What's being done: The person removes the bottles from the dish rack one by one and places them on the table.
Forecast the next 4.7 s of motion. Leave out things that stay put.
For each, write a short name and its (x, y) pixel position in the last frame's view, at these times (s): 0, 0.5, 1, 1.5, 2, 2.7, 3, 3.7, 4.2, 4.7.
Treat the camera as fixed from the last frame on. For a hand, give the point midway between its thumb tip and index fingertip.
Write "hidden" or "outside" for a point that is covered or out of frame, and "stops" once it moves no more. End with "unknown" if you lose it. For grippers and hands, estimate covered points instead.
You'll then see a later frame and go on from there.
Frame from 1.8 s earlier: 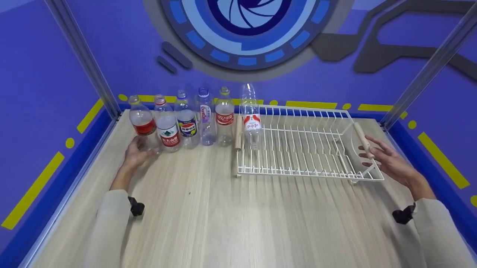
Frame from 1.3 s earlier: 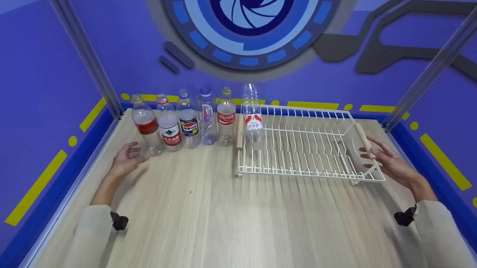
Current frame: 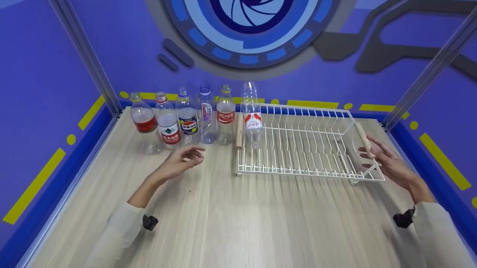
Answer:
clear plastic bottle with red and white label: (253, 118) (253, 118) (253, 118) (253, 118) (253, 118) (253, 118) (253, 118) (253, 117) (260, 115) (274, 108)
left hand: (207, 157) (236, 147) (245, 147) stops
right hand: (370, 146) (371, 146) (371, 146) (370, 145) (359, 127) (296, 132) (275, 129) (261, 126) (271, 123) (291, 113)

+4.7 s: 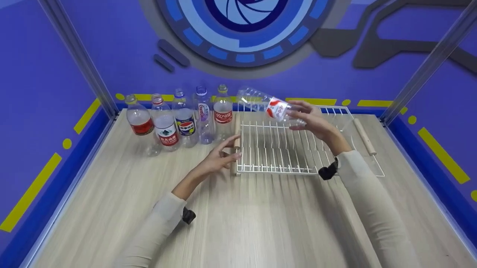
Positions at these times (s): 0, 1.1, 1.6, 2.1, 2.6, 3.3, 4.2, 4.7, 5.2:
clear plastic bottle with red and white label: (271, 106) (280, 129) (278, 138) (273, 147) (272, 150) (239, 137) (149, 107) (121, 113) (111, 119)
left hand: (243, 147) (242, 147) (241, 146) (249, 151) (249, 154) (216, 145) (146, 132) (136, 135) (129, 139)
right hand: (289, 111) (304, 129) (303, 138) (298, 146) (300, 148) (346, 138) (367, 140) (368, 144) (369, 145)

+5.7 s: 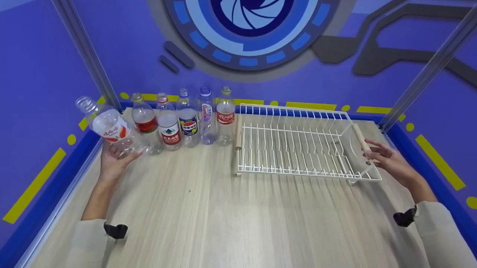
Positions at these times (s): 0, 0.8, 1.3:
clear plastic bottle with red and white label: (113, 127) (118, 136) (120, 134)
left hand: (131, 142) (128, 153) (131, 152)

